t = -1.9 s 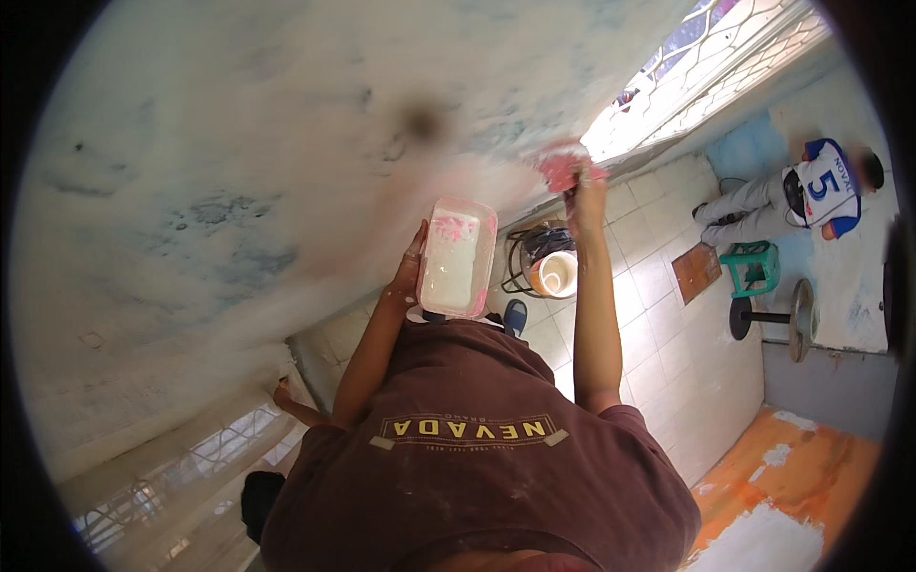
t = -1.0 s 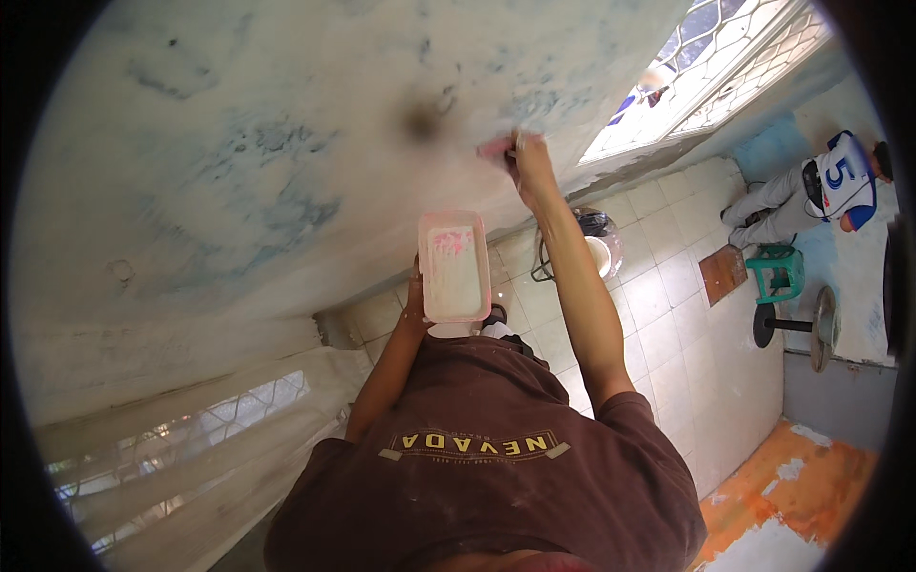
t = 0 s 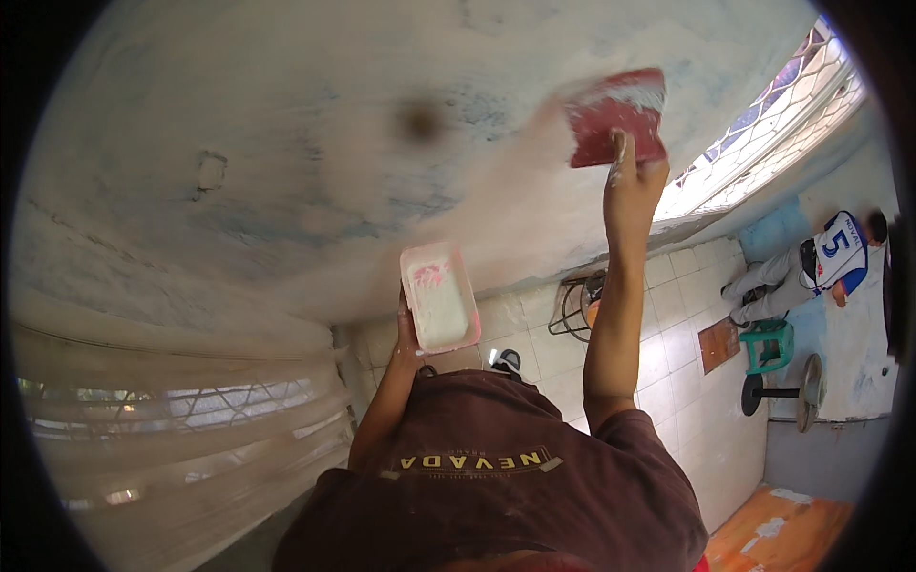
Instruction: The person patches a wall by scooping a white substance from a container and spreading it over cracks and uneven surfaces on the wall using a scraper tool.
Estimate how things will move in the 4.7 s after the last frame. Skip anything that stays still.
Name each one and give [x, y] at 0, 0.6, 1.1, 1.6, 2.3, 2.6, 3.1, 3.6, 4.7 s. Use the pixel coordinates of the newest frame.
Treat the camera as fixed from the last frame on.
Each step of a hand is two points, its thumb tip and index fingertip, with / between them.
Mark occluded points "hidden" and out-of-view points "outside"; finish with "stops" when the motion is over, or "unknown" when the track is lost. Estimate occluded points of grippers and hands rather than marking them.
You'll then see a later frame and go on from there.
pink plastic putty container: [439, 297] [386, 317] [389, 321] [381, 322] [394, 316] [391, 314] [386, 308] [381, 308] [453, 291]
red plastic scraper: [617, 117] [410, 211] [347, 216] [445, 139] [408, 171] [573, 108] [405, 144] [332, 115] outside
left hand: [403, 289]/[439, 278] [350, 307]/[379, 296] [357, 310]/[387, 300] [347, 312]/[374, 301] [360, 306]/[393, 294] [358, 303]/[389, 290] [354, 301]/[382, 286] [348, 302]/[379, 285] [416, 290]/[450, 266]
right hand: [610, 131]/[608, 121] [421, 228]/[410, 207] [364, 239]/[355, 219] [437, 162]/[446, 143] [410, 195]/[411, 179] [570, 137]/[576, 109] [420, 163]/[403, 151] [351, 150]/[321, 122] outside

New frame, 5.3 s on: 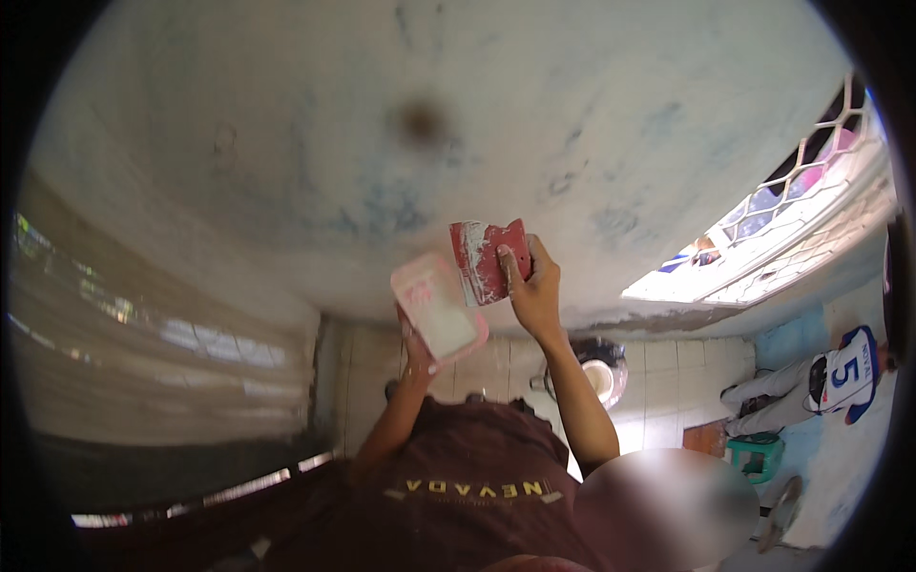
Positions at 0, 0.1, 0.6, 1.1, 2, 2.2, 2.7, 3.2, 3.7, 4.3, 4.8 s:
pink plastic putty container: [438, 307] [442, 316] [453, 337] [452, 335] [445, 340] [451, 337] [461, 344] [453, 339] [416, 336] [417, 341] [392, 340]
red plastic scraper: [490, 259] [488, 286] [467, 338] [466, 331] [464, 327] [452, 337] [507, 322] [601, 261] outside [563, 42] [344, 55]
left hand: [397, 303]/[434, 282] [399, 311]/[430, 290] [411, 330]/[451, 309] [410, 323]/[454, 305] [405, 328]/[445, 308] [411, 327]/[450, 309] [426, 336]/[459, 320] [421, 332]/[452, 325] [381, 322]/[411, 311] [382, 319]/[415, 316] [363, 318]/[396, 315]
right hand: [504, 247]/[506, 249] [501, 276]/[506, 281] [471, 337]/[477, 322] [469, 328]/[477, 317] [470, 320]/[480, 314] [459, 334]/[468, 323] [525, 321]/[508, 316] [612, 282]/[612, 263] [718, 15]/outside [593, 72]/[590, 47] [382, 73]/[370, 41]

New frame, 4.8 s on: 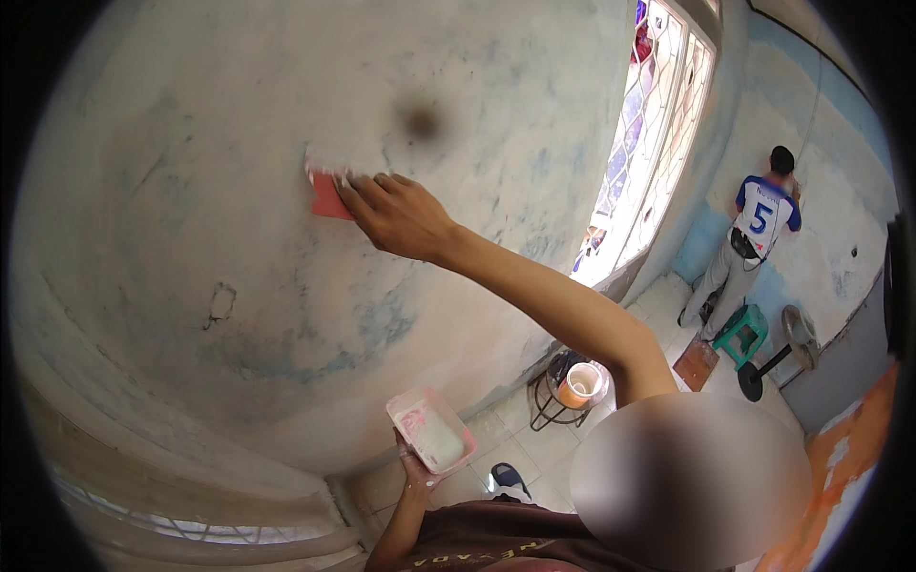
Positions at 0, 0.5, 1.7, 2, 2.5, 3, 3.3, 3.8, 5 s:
pink plastic putty container: [431, 430] [409, 442] [401, 440] [393, 441] [401, 441] [403, 438] [399, 435] [389, 438] [536, 373]
red plastic scraper: [335, 190] [334, 97] [405, 57] [393, 231] [517, 82] [385, 100] [384, 237] [411, 192] [564, 338]
left hand: [396, 427]/[421, 410] [377, 438]/[400, 421] [364, 440]/[386, 420] [357, 442]/[377, 422] [367, 441]/[388, 423] [366, 437]/[388, 417] [363, 437]/[382, 418] [354, 445]/[369, 425] [511, 386]/[519, 363]
right hand: [371, 199]/[357, 174] [365, 126]/[365, 102] [441, 80]/[415, 52] [420, 229]/[401, 209] [521, 77]/[540, 92] [408, 130]/[388, 101] [418, 218]/[375, 207] [433, 204]/[400, 186] [565, 335]/[566, 329]

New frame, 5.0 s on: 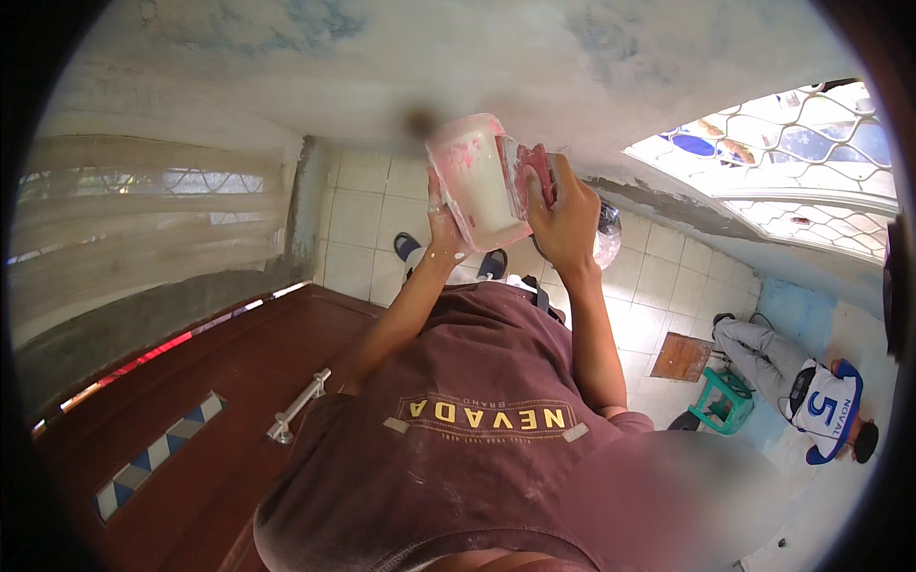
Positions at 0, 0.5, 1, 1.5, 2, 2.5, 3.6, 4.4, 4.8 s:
pink plastic putty container: [479, 182] [490, 192] [506, 206] [510, 206] [509, 209] [501, 210] [506, 208] [471, 234] [434, 256]
red plastic scraper: [527, 177] [529, 189] [530, 202] [523, 211] [532, 199] [524, 194] [549, 206] [490, 229] [453, 248]
left hand: [430, 169]/[476, 154] [443, 181]/[484, 161] [453, 193]/[499, 171] [462, 195]/[509, 176] [459, 198]/[514, 178] [467, 200]/[508, 178] [460, 195]/[510, 180] [422, 225]/[468, 200] [385, 255]/[429, 228]
right hand: [531, 176]/[543, 171] [533, 188]/[541, 174] [528, 197]/[539, 187] [529, 204]/[537, 188] [535, 194]/[540, 179] [525, 196]/[532, 184] [545, 201]/[552, 191] [495, 234]/[500, 216] [460, 256]/[466, 237]

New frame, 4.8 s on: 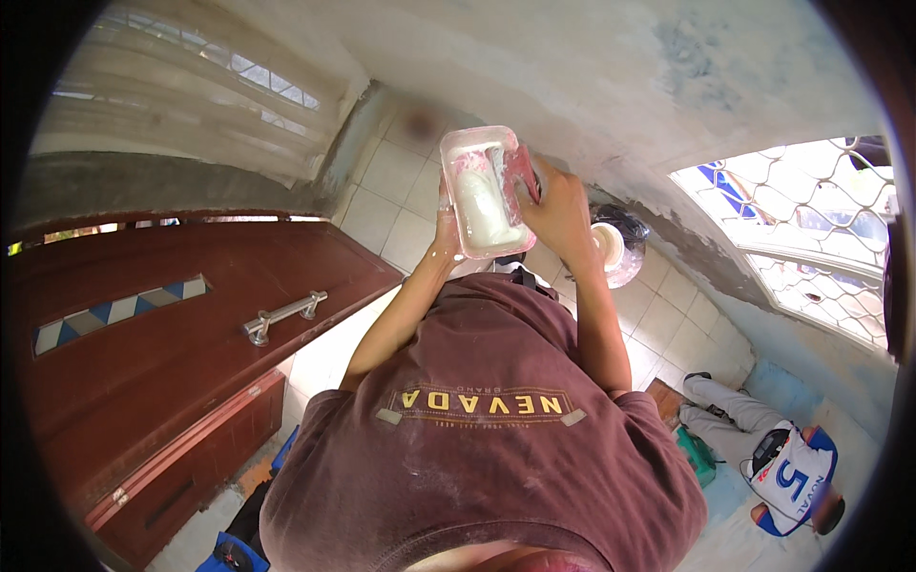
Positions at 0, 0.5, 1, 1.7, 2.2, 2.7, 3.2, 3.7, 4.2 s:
pink plastic putty container: [487, 192] [434, 224] [433, 225] [439, 197] [466, 186] [504, 172] [553, 154] [544, 89] [534, 87]
red plastic scraper: [517, 177] [433, 231] [428, 233] [443, 205] [479, 193] [522, 183] [603, 140] [655, 31] hidden
left hand: [443, 172]/[489, 167] [389, 204]/[439, 193] [396, 209]/[436, 197] [401, 174]/[455, 171] [430, 162]/[481, 166] [472, 142]/[523, 157] [521, 121]/[573, 129] [493, 67]/[546, 68] [494, 63]/[542, 68]
right hand: [521, 186]/[530, 172] [436, 241]/[444, 218] [431, 250]/[441, 231] [450, 210]/[461, 201] [483, 213]/[495, 204] [531, 202]/[542, 190] [617, 153]/[622, 144] [694, 48]/[684, 28] unknown

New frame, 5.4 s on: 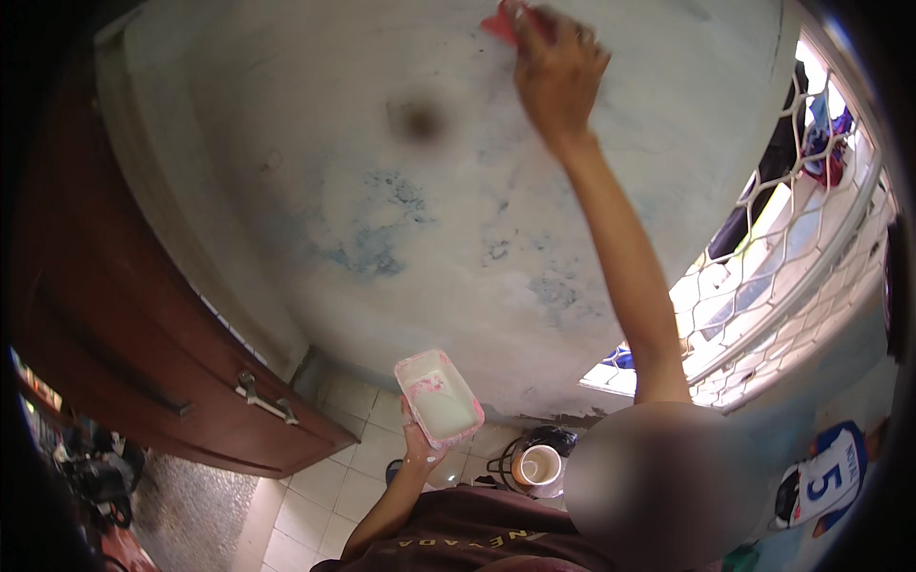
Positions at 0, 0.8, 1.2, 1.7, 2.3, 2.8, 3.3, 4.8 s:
pink plastic putty container: [438, 398] [439, 410] [409, 396] [404, 386] [399, 384] [416, 396] [449, 408] [469, 405]
red plastic scraper: [518, 24] [481, 20] [430, 161] [451, 178] [551, 46] outside [447, 233] [553, 253]
left hand: [405, 395]/[436, 383] [402, 411]/[435, 391] [374, 393]/[405, 380] [368, 376]/[401, 368] [362, 376]/[394, 367] [381, 392]/[410, 380] [412, 407]/[441, 390] [435, 398]/[463, 386]
right hand: [512, 52]/[505, 25] [486, 50]/[469, 23] [461, 160]/[443, 140] [462, 190]/[449, 165] [546, 66]/[537, 42] [590, 2]/outside [470, 240]/[448, 216] [558, 274]/[545, 250]

